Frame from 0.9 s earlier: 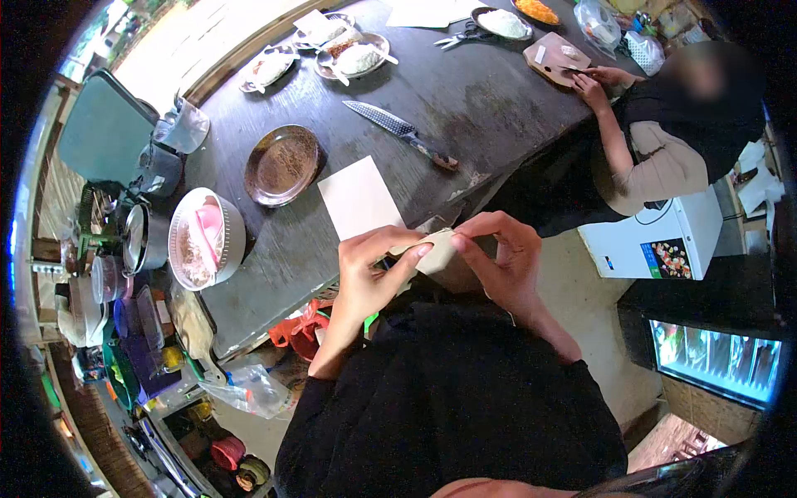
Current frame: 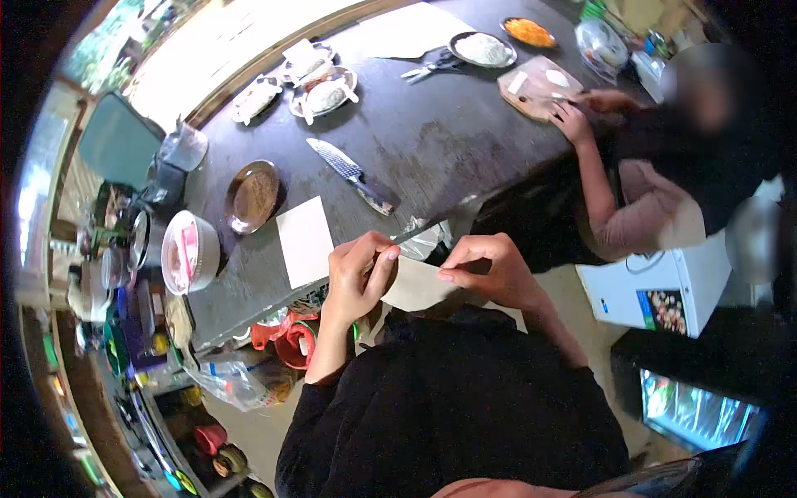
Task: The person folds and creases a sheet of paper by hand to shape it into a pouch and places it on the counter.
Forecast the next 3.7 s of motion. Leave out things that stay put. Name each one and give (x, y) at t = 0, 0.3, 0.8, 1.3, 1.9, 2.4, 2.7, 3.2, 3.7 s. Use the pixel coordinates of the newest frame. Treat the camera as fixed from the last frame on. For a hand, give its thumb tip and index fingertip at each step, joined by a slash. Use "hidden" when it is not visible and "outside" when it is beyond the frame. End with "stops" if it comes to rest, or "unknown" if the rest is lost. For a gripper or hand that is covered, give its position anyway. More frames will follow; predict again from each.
folded brown paper sheet: (418, 285) (396, 283) (304, 293) (258, 262) (244, 263) (234, 269) (224, 269) (220, 208) (239, 201)
left hand: (395, 245)/(388, 247) (349, 249)/(345, 254) (243, 288)/(253, 294) (248, 263)/(248, 258) (236, 254)/(239, 250) (231, 276)/(237, 257) (208, 287)/(206, 264) (207, 288)/(210, 274) (209, 292)/(216, 284)
right hand: (445, 276)/(448, 271) (438, 264)/(438, 262) (334, 272)/(331, 257) (258, 251)/(246, 228) (252, 264)/(240, 246) (234, 271)/(233, 261) (236, 270)/(235, 266) (226, 198)/(225, 196) (245, 195)/(243, 192)

